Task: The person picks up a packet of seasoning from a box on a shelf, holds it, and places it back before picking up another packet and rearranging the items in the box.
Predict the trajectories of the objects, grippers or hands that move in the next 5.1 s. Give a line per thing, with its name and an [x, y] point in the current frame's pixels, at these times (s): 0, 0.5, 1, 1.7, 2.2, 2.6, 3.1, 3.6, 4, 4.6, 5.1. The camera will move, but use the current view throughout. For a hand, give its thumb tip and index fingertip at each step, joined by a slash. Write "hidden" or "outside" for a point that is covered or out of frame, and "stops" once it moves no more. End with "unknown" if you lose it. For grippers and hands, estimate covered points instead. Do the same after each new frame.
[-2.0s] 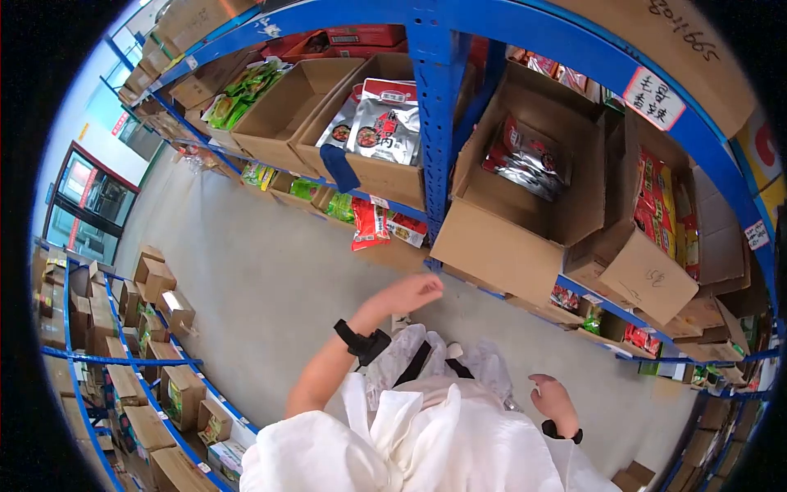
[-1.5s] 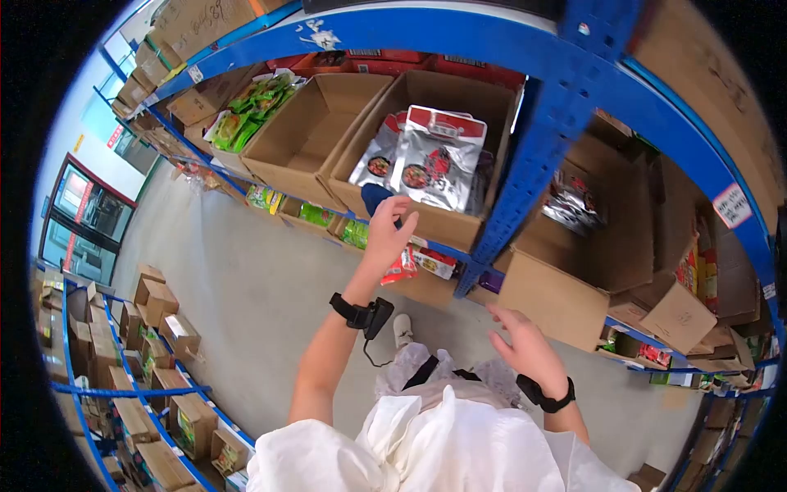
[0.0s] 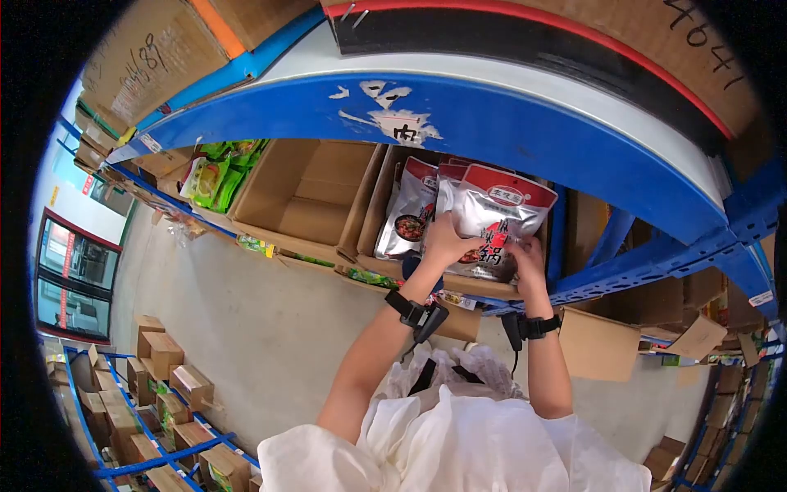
bunch of silver and red seasoning packets: [494, 224] [498, 224] [497, 223] [511, 237] [503, 245] [469, 248] [469, 313] [641, 387] [672, 359] [630, 242] hidden
left hand: [481, 243]/[455, 220] [481, 244]/[448, 208] [479, 241]/[452, 209] [498, 247]/[485, 215] [485, 251]/[474, 221] [452, 259]/[437, 226] [428, 349]/[405, 294] [603, 425]/[602, 379] [663, 363]/[655, 341] [624, 237]/[622, 234] [596, 220]/[596, 219]
right hand: [509, 244]/[516, 234] [512, 248]/[520, 234] [511, 248]/[519, 235] [521, 250]/[533, 233] [527, 275]/[562, 250] [489, 319]/[504, 286] [498, 382]/[501, 350] [605, 442]/[620, 415] [669, 382]/[670, 360] [644, 251]/[640, 247] [631, 249]/[624, 245]

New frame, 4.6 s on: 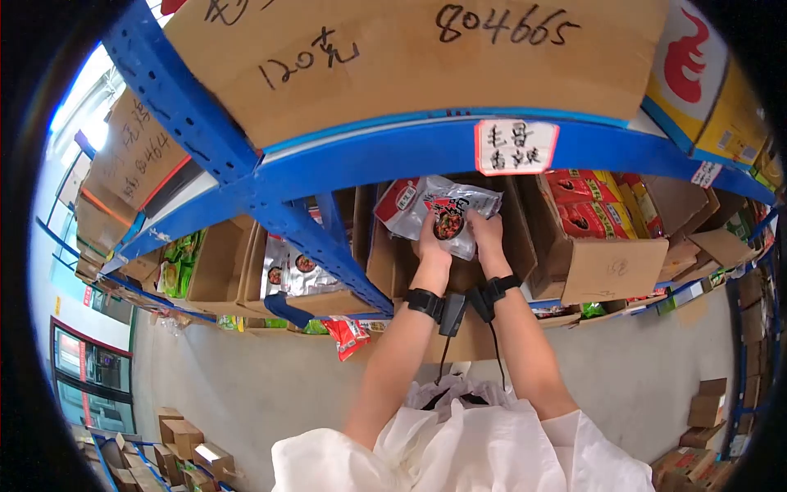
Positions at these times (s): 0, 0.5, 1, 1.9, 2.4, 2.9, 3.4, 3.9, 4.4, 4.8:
bunch of silver and red seasoning packets: [440, 212] hidden hidden hidden hidden [477, 225] [464, 207] [463, 207] [464, 216] [462, 213]
left hand: [429, 211]/[435, 209] [433, 209]/[439, 207] [422, 213]/[428, 215] [417, 202]/[420, 209] [431, 205]/[433, 214] [450, 201]/[451, 212] [450, 208]/[453, 213] [460, 214]/[462, 230] [446, 202]/[457, 214] [446, 206]/[453, 223]
right hand: [467, 211]/[475, 211] [477, 217]/[477, 217] [473, 216]/[473, 216] [465, 225]/[466, 222] [459, 280]/[474, 286] [482, 293]/[493, 302] stops

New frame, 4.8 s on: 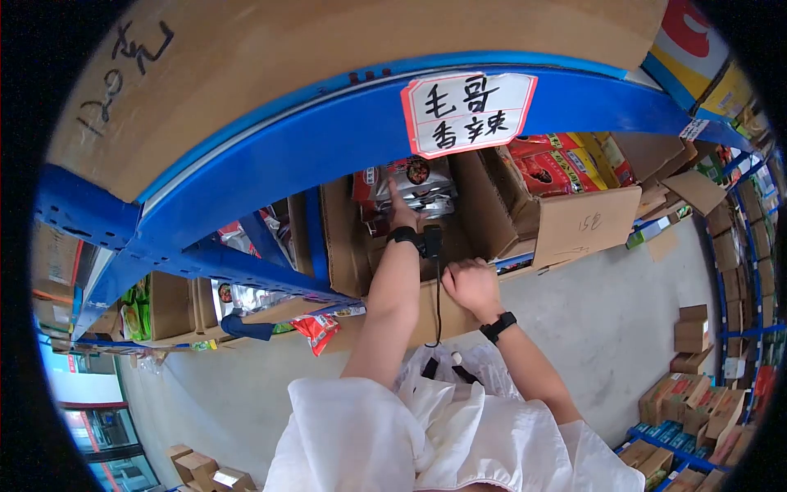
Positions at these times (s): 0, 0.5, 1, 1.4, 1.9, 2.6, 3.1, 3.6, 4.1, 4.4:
bunch of silver and red seasoning packets: [406, 182] [404, 184] [405, 179] [385, 211] stops
bunch of silver and red seasoning packets: [252, 295] [252, 295] [252, 295] [252, 295] [252, 295] [252, 295] [250, 260] [251, 256] [229, 263] [210, 271]
left hand: [387, 178]/[398, 193] [388, 188]/[403, 205] [401, 195]/[405, 218] [439, 250]/[435, 239] [318, 368]/[316, 356] [222, 303]/[219, 297] [252, 275]/[249, 267] [246, 272]/[244, 254] [222, 274]/[215, 262] [202, 294]/[200, 264]
right hand: [449, 271]/[456, 275] [449, 270]/[457, 274] [447, 272]/[457, 274] [446, 271]/[455, 272] [445, 284]/[453, 280] [254, 287]/[262, 261] [267, 261]/[284, 251] [266, 254]/[286, 248] [247, 261]/[258, 246] [228, 278]/[237, 255]

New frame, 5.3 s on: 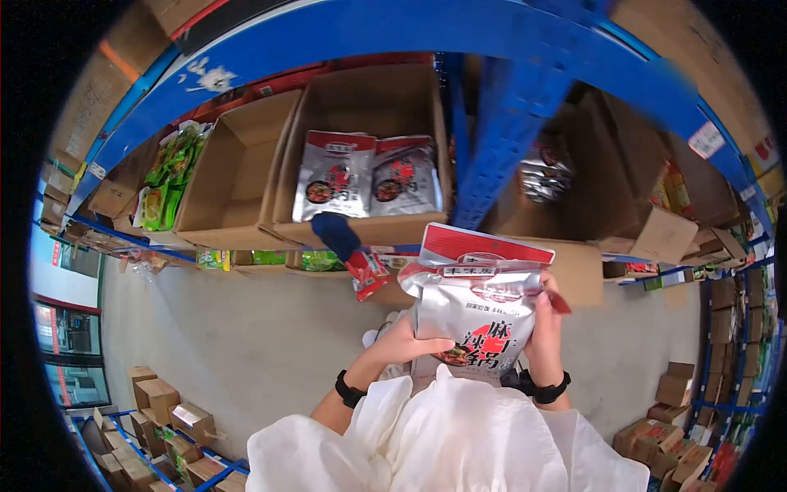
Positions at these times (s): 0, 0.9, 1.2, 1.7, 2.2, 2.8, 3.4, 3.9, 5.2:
bunch of silver and red seasoning packets: [477, 307] [579, 185] [578, 182] [539, 209] [521, 215] [514, 219] [529, 204] [529, 224] [529, 230]
left hand: [452, 343]/[450, 305] [584, 221]/[579, 205] [559, 190]/[547, 183] [548, 243]/[520, 211] [550, 258]/[544, 237] [553, 256]/[547, 236] [549, 236]/[541, 222] [517, 208]/[511, 196] [529, 208]/[517, 185]
right hand: [534, 292]/[536, 273] [614, 212]/[615, 181] [600, 198]/[605, 179] [554, 212]/[548, 194] [533, 209]/[533, 204] [510, 203]/[500, 196] [526, 204]/[523, 193] [525, 215]/[518, 195] [533, 210]/[531, 193]

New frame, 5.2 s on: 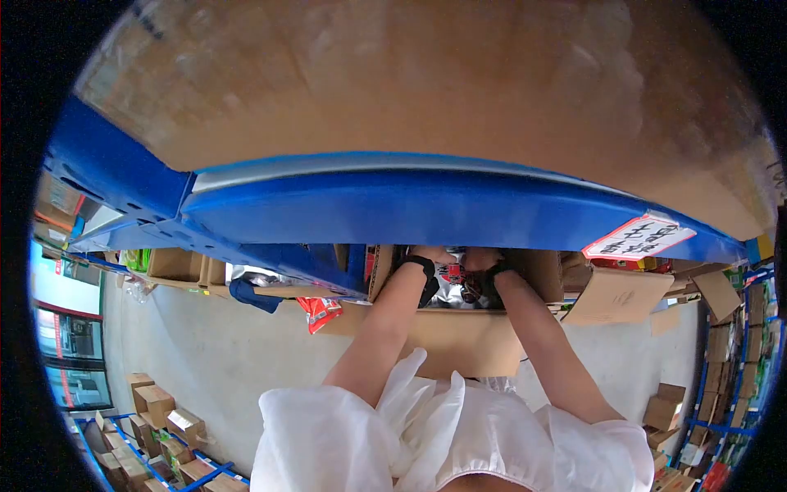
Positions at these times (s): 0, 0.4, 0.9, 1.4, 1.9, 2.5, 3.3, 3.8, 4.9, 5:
bunch of silver and red seasoning packets: [456, 280] [454, 283] [456, 280] [453, 274] [462, 279] [447, 263] stops
left hand: [454, 258]/[444, 230] [454, 253]/[447, 231] [461, 255]/[460, 239] [436, 248]/[437, 239] [442, 266]/[442, 261] [380, 345]/[382, 336] [233, 267]/[225, 258] [243, 258]/[237, 258] [230, 257]/[227, 253] [230, 257]/[226, 254]
right hand: [465, 257]/[466, 236] [464, 261]/[462, 244] [462, 251]/[460, 237] [467, 260]/[462, 247] [473, 256]/[475, 249] [470, 357]/[465, 337] [254, 309]/[258, 287] [311, 243]/[324, 229] [307, 241]/[324, 221] [310, 241]/[328, 220]

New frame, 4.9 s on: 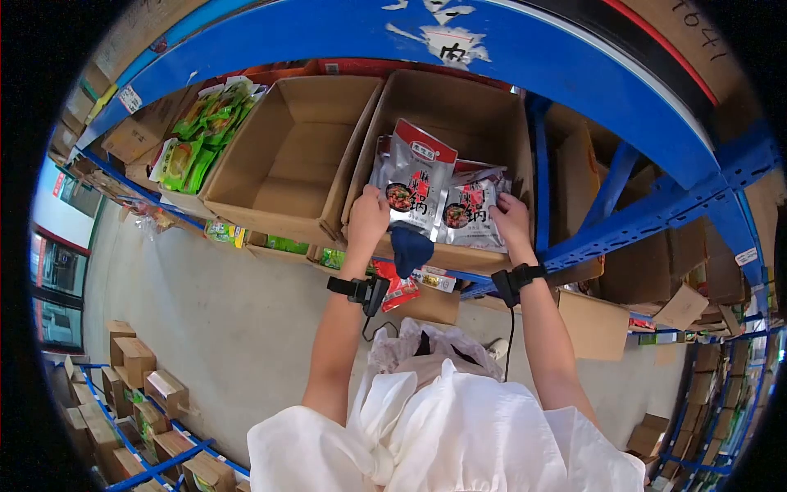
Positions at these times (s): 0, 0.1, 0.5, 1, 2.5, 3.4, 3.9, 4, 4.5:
silver and red seasoning packet: [472, 209] [473, 208] [475, 207] [475, 207] [542, 300] [653, 279] [594, 267] [588, 264] [580, 266]
left hand: [383, 199]/[375, 193] [383, 199]/[375, 194] [382, 200]/[375, 194] [384, 200]/[376, 195] [509, 284]/[507, 267] [632, 274]/[628, 267] [582, 255]/[569, 243] [579, 257]/[567, 239] [574, 290]/[559, 294]
right hand: [487, 209]/[498, 194] [486, 209]/[499, 195] [490, 205]/[495, 201] [491, 207]/[500, 204] [567, 315]/[575, 292] [667, 287]/[666, 276] [601, 250]/[597, 249] [588, 249]/[585, 246] [582, 263]/[576, 242]

